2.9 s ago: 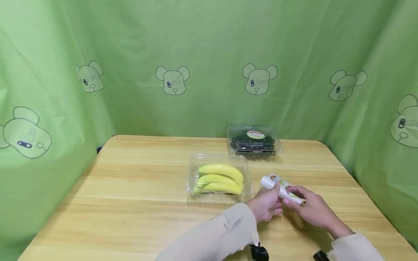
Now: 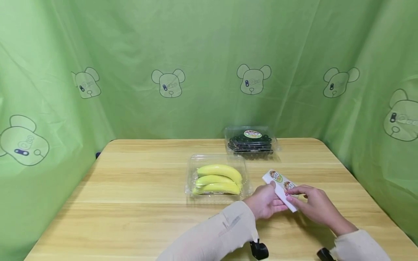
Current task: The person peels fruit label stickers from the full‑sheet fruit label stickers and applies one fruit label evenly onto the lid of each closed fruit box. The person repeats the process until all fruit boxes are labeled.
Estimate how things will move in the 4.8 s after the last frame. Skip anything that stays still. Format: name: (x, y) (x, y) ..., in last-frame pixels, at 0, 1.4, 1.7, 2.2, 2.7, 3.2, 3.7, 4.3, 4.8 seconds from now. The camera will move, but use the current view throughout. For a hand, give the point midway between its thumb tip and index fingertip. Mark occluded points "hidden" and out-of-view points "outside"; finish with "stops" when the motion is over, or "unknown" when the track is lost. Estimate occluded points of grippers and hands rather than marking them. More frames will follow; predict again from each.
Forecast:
right hand: (295, 194) (298, 194) (296, 195) (297, 195) (298, 193) (298, 193) (300, 192) (302, 191) (304, 189)

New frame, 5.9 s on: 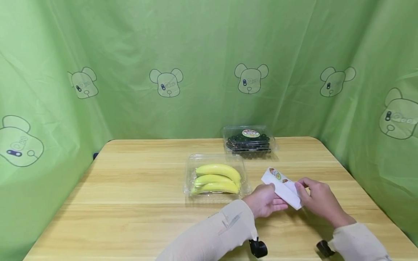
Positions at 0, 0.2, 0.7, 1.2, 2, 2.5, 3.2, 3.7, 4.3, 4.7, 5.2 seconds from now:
oval fruit label sticker: (294, 187) (294, 187) (295, 186) (296, 185) (298, 184) (300, 183) (302, 181) (306, 179) stops
right hand: (305, 184) (305, 183) (308, 181) (309, 179) (314, 177) (317, 176) (321, 175) (325, 173) stops

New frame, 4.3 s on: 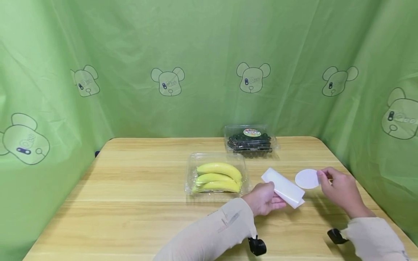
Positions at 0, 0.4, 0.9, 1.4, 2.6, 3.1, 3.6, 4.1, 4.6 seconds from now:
white sheet of fruit label stickers: (283, 188) (284, 188) (284, 189) (285, 190) (285, 191) (284, 191) (289, 200) stops
oval fruit label sticker: (308, 178) (307, 179) (307, 179) (306, 179) (304, 179) (303, 177) (303, 176) (300, 176) (298, 174)
left hand: (286, 185) (288, 185) (287, 188) (286, 188) (286, 190) (287, 186) (291, 176) (295, 168) (299, 166)
right hand: (328, 173) (328, 173) (327, 173) (326, 173) (324, 174) (323, 174) (323, 175) (320, 174) (318, 175)

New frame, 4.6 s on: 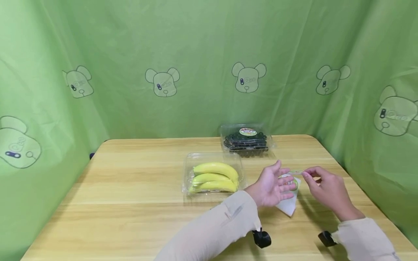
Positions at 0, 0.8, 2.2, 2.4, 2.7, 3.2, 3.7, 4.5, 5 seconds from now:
right hand: (313, 173) (311, 175) (317, 165) (316, 164) (313, 164) (311, 167) (313, 167) (311, 167) (309, 165)

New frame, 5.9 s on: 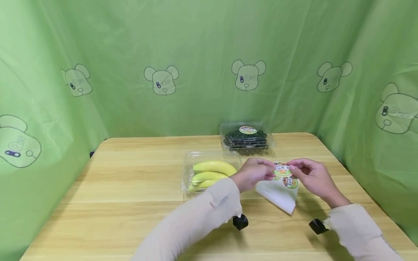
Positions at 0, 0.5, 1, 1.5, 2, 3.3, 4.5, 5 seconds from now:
oval fruit label sticker: (281, 170) (273, 169) (265, 165) (259, 163) (249, 162) (230, 159) (224, 164) (222, 162)
left hand: (285, 168) (276, 166) (266, 165) (261, 163) (251, 164) (235, 159) (225, 163) (224, 159)
right hand: (297, 166) (289, 165) (281, 163) (274, 160) (265, 159) (246, 158) (240, 162) (239, 159)

